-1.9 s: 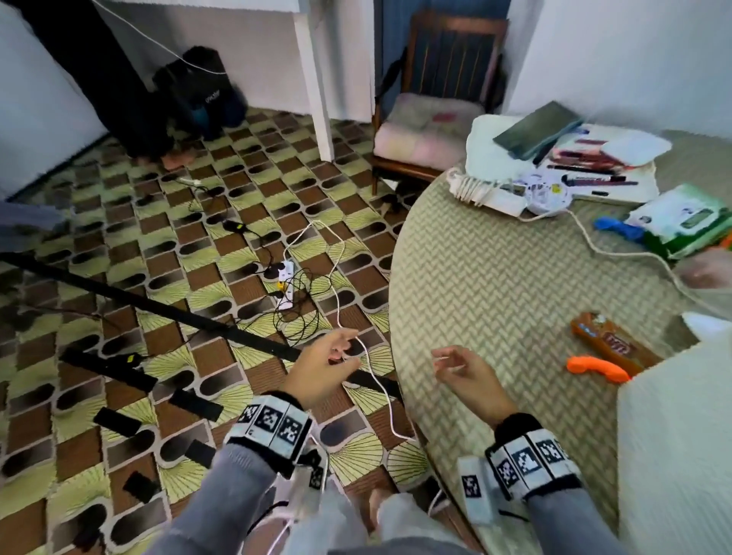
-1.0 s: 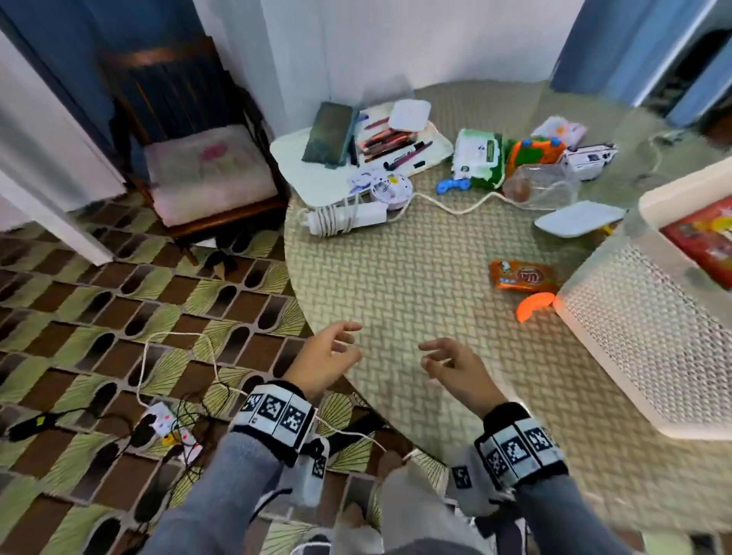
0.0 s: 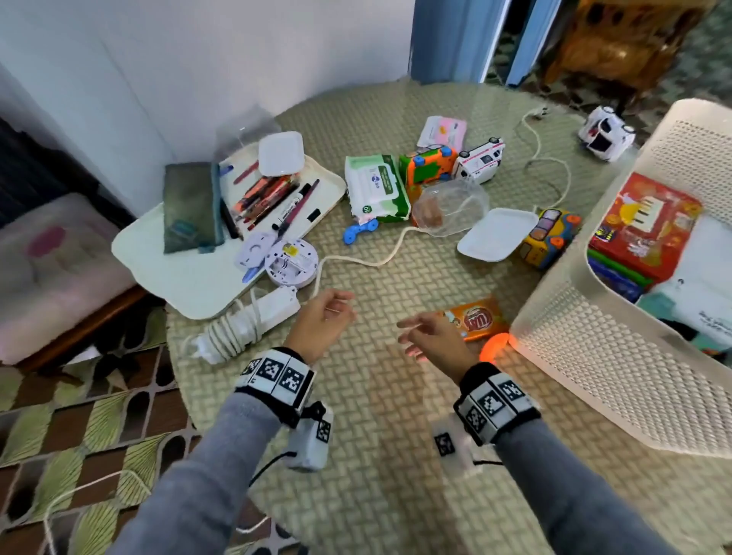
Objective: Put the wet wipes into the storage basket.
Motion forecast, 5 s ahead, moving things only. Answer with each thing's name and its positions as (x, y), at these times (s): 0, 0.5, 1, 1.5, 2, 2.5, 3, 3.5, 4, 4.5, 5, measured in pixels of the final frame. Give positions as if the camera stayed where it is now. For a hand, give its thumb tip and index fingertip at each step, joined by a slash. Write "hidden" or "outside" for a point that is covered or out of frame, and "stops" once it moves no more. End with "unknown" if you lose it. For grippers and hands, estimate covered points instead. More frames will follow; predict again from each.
green and white wet wipes pack: (376, 189) (376, 189) (372, 184) (367, 196) (373, 219) (383, 265) (468, 339) (667, 416) outside outside outside
left hand: (352, 312)/(355, 300) (344, 225)/(342, 212) (365, 211)/(358, 202) (362, 210)/(342, 203) (360, 241)/(342, 220) (374, 264)/(350, 231) (450, 348)/(426, 279) (695, 443)/(626, 327) outside outside outside
right hand: (414, 336)/(400, 329) (391, 226)/(392, 214) (380, 205)/(399, 192) (365, 191)/(395, 196) (372, 213)/(396, 217) (390, 275)/(429, 244) (493, 334)/(529, 302) outside outside outside outside

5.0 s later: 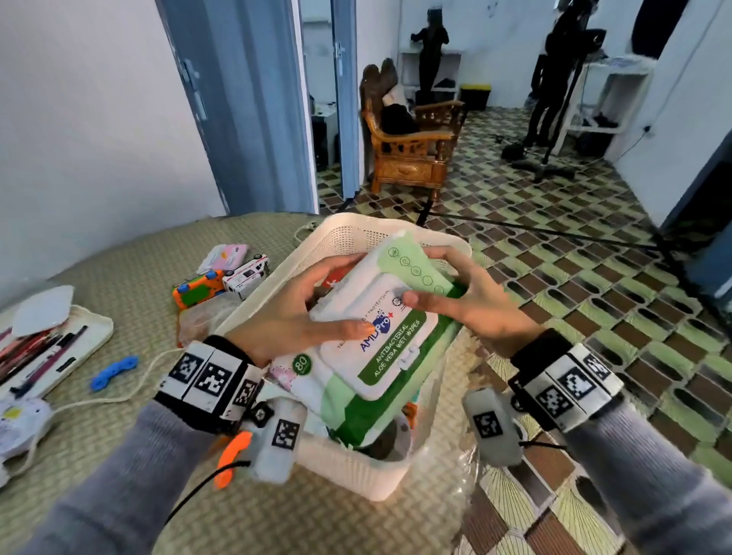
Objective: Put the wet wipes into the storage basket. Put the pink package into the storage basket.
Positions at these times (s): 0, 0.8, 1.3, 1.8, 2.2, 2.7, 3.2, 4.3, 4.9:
green and white wet wipes pack: (372, 338) (445, 237) (411, 255) (412, 286) (417, 306) (421, 306) (417, 308) (419, 316) hidden
left hand: (364, 329)/(365, 261) (418, 273)/(382, 245) (407, 282)/(369, 266) (415, 315)/(373, 295) (421, 327)/(384, 318) (437, 311)/(411, 283) (436, 319)/(408, 279) (425, 282)/(413, 279) (479, 180)/(470, 189)
right hand: (408, 301)/(410, 260) (465, 223)/(466, 213) (424, 243)/(422, 227) (432, 277)/(413, 248) (431, 286)/(406, 271) (424, 241)/(413, 225) (424, 239)/(416, 225) (429, 226)/(422, 231) (505, 215)/(496, 219)

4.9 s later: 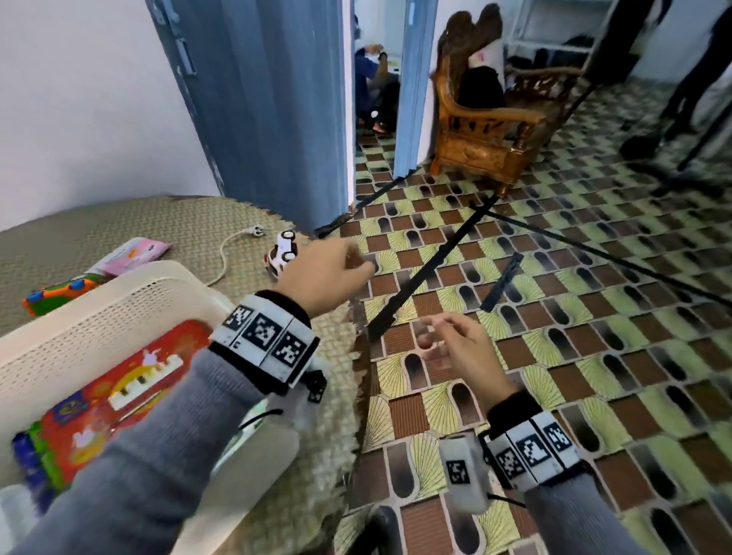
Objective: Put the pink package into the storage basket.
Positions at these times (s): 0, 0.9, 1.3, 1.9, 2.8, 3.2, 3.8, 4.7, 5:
bright pink and white flat package: (130, 255) (130, 255) (130, 255) (130, 255) (130, 255) (130, 255) (136, 261) (136, 232) (165, 247)
left hand: (377, 260)/(368, 268) (411, 298)/(408, 299) (375, 277)/(372, 273) (353, 254)/(344, 255) (265, 260)/(256, 260) (231, 258)/(222, 257) (202, 272)/(193, 272) (227, 302)/(214, 305) (267, 300)/(243, 334)
right hand: (438, 321)/(423, 321) (456, 295)/(453, 301) (405, 267)/(401, 271) (369, 236)/(364, 235) (268, 225)/(263, 228) (223, 227)/(221, 232) (143, 256)/(122, 252) (136, 230)/(122, 226) (163, 246)/(144, 245)

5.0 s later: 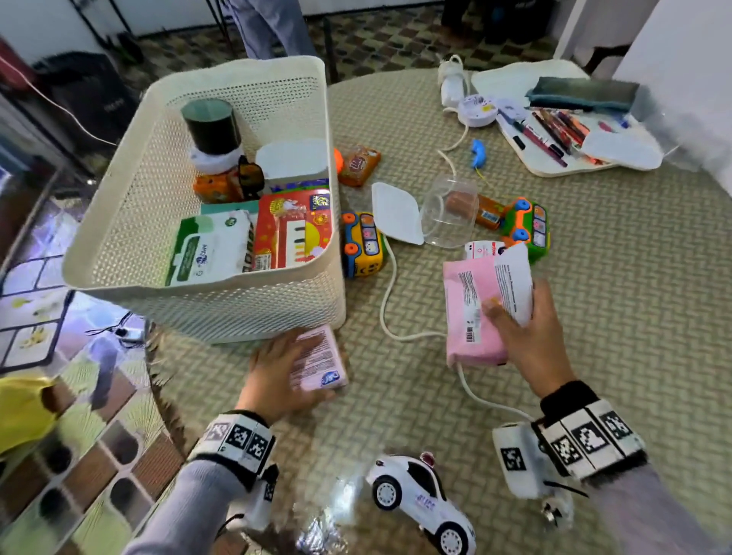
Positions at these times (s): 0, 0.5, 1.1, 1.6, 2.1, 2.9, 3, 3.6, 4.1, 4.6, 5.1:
bright pink and white flat package: (487, 306) (423, 324) (384, 385) (195, 523) outside outside (20, 106) (105, 132) (112, 153) (103, 147) (122, 156)
pale pink soft tissue pack: (316, 359) (314, 363) (282, 378) (127, 401) outside (77, 85) (107, 86) (173, 85) (151, 76) (161, 82) (164, 82)
left hand: (335, 395)/(322, 346) (317, 405)/(316, 336) (277, 429)/(298, 323) (124, 451)/(149, 321) outside (57, 72)/(94, 63) (92, 73)/(127, 65) (170, 88)/(182, 57) (160, 87)/(150, 36) (164, 94)/(168, 50) (167, 94)/(170, 50)
right hand: (486, 302)/(506, 283) (434, 318)/(467, 293) (415, 365)/(468, 348) (318, 448)/(354, 453) (141, 403)/(184, 387) (153, 117)/(178, 70) (176, 131)/(186, 85) (210, 187)/(198, 170) (187, 226)/(225, 203) (212, 214)/(209, 193) (220, 218)/(216, 196)

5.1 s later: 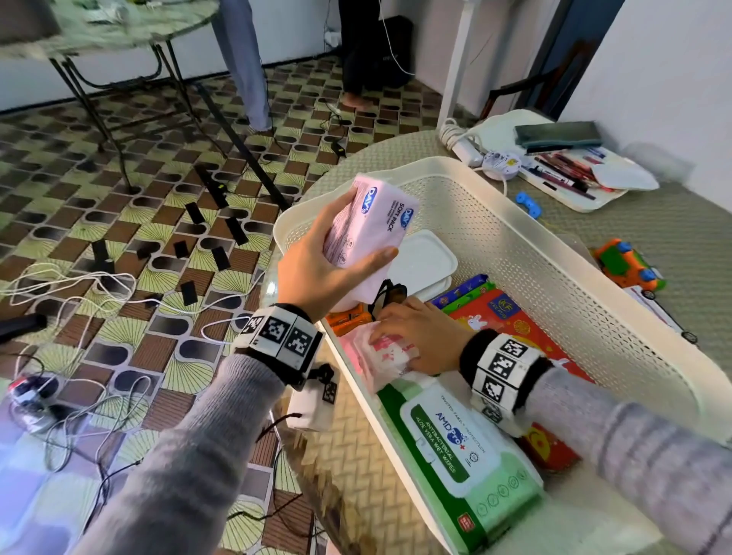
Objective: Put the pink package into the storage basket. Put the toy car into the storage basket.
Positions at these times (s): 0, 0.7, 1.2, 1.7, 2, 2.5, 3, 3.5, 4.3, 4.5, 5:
bright pink and white flat package: (377, 355) (383, 358) (388, 361) (452, 380) (452, 380) (452, 380) (452, 380) (452, 380) (452, 380) hidden hidden
pale pink soft tissue pack: (372, 235) (371, 236) (370, 238) (376, 249) (412, 270) (454, 422) (468, 427) (403, 328) (403, 340) (403, 341) (392, 339)
left hand: (391, 250)/(355, 190) (390, 254)/(354, 192) (390, 257)/(356, 194) (401, 272)/(374, 202) (432, 279)/(422, 234) (435, 386)/(455, 358) (477, 488)/(492, 359) (405, 371)/(420, 280) (394, 379)/(428, 326) (399, 381)/(430, 324) (447, 345)/(465, 295)
right hand: (400, 366)/(371, 338) (384, 386)/(372, 348) (408, 392)/(394, 374) (527, 245)/(537, 207) (542, 259)/(543, 228) (547, 260)/(548, 226) (550, 258)/(550, 225) (552, 258)/(550, 225) (546, 262)/(546, 223) (543, 263)/(545, 225) (580, 274)/(591, 234)

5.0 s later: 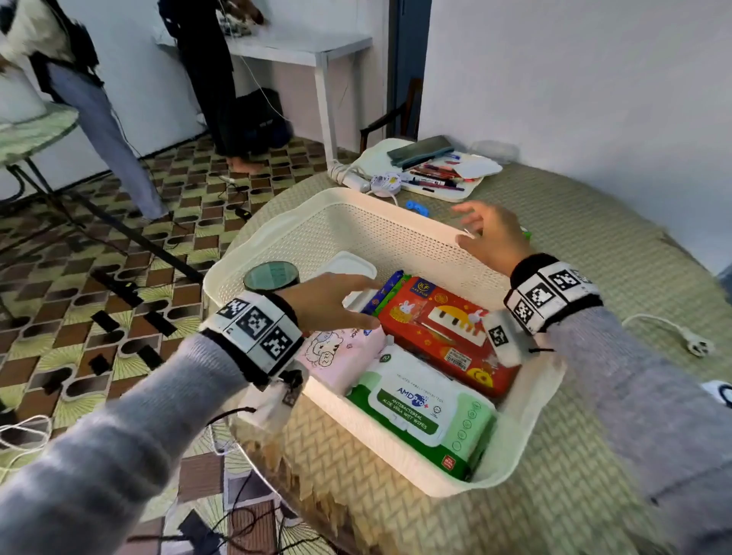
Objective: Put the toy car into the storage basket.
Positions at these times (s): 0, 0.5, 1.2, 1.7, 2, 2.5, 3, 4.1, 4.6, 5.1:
white toy police car: (719, 392) (719, 392) (719, 392) (694, 402) (695, 398) (646, 327) (602, 312) (603, 301) (644, 288) (694, 256)
white toy ambulance with red stripes: (533, 262) (533, 262) (533, 262) (533, 262) (533, 262) (533, 262) (529, 259) (569, 285) (588, 273) (649, 215)
left hand: (379, 323)/(382, 283) (585, 287)/(586, 247) (726, 414)/(704, 395) (699, 412)/(651, 377) (701, 417)/(660, 374) (665, 335)/(599, 320) (619, 326)/(563, 314) (614, 320)/(575, 300) (653, 310)/(608, 285) (682, 290)/(634, 249)
right hand: (456, 240)/(452, 210) (613, 248)/(604, 222) outside outside outside (662, 318)/(658, 311) (538, 279)/(530, 257) (583, 283)/(552, 270) (599, 283)/(590, 260) (652, 229)/(641, 195)

